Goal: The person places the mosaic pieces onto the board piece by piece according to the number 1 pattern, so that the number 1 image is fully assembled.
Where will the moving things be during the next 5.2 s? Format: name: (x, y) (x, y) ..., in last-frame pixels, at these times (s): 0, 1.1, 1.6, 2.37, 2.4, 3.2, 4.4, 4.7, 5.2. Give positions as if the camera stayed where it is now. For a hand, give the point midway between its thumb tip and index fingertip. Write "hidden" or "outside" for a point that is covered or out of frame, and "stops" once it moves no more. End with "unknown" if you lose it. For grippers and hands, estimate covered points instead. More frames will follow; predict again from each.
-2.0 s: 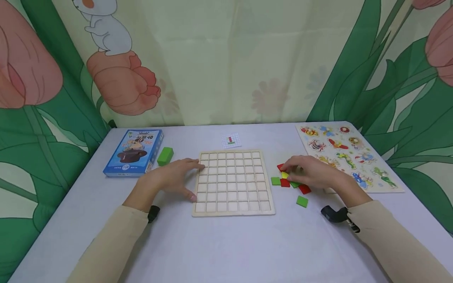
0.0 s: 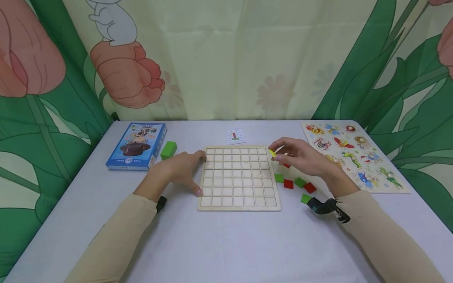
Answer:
yellow square mosaic tile: (272, 153) (234, 149) (229, 153) (227, 157) stops
right hand: (275, 155) (236, 151) (231, 155) (229, 157) (229, 157) (229, 158) (250, 152) (259, 152) (278, 152)

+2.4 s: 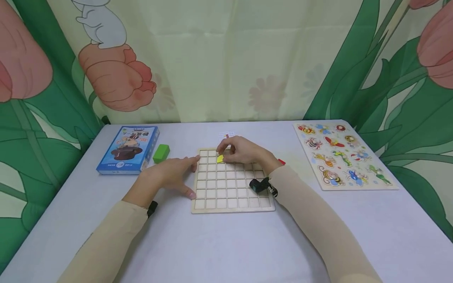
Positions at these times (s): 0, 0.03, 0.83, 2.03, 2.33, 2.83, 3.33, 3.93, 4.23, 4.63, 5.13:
right hand: (223, 158) (223, 158) (222, 159) (243, 153) (252, 153) (271, 152) (283, 155) (288, 161) (285, 159) (282, 159) (279, 163)

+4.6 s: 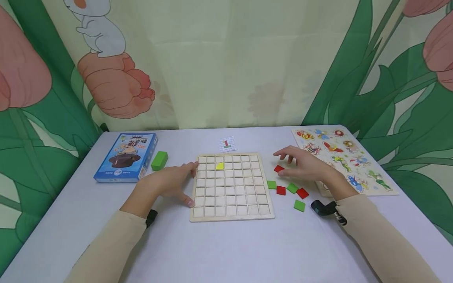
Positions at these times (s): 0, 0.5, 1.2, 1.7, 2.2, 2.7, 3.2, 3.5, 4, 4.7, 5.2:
red square mosaic tile: (279, 169) (279, 169) (279, 169) (272, 162) (265, 157) (254, 156) (242, 151) (238, 149) (231, 151) (228, 160) (228, 163)
right hand: (281, 165) (278, 168) (281, 170) (276, 164) (268, 159) (256, 158) (244, 153) (241, 150) (233, 153) (230, 162) (231, 163)

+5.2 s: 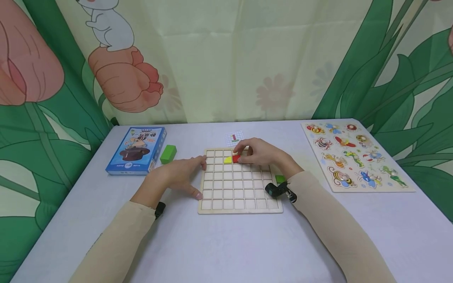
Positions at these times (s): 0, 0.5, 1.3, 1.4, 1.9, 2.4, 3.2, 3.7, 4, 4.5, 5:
red square mosaic tile: (290, 185) (290, 185) (290, 185) (290, 185) (290, 185) (290, 185) (290, 185) (290, 185) (290, 186) (290, 183) (289, 170)
right hand: (239, 158) (240, 157) (257, 160) (258, 160) (269, 165) (282, 174) (290, 181) (290, 186) (291, 188) (292, 184) (291, 173)

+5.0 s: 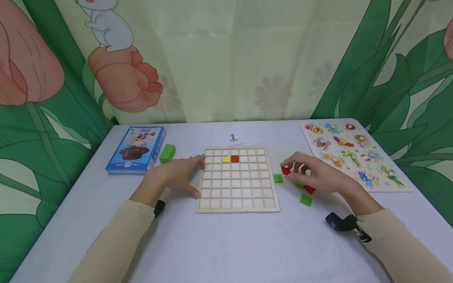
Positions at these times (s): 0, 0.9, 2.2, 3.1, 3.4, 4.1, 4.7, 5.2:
red square mosaic tile: (286, 170) (269, 161) (242, 152) (234, 165) stops
right hand: (289, 172) (271, 164) (244, 155) (236, 166) (236, 167) (236, 168) (237, 166) (247, 163)

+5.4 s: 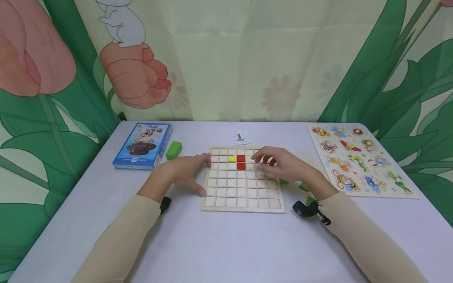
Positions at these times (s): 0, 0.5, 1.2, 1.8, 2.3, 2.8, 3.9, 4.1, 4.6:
red square mosaic tile: hidden (316, 191) (316, 191) (316, 191) (316, 191) (319, 194) (317, 178) (314, 174) (304, 167)
right hand: (259, 165) (273, 168) (296, 173) (318, 186) (322, 193) (323, 194) (320, 181) (317, 176) (308, 170)

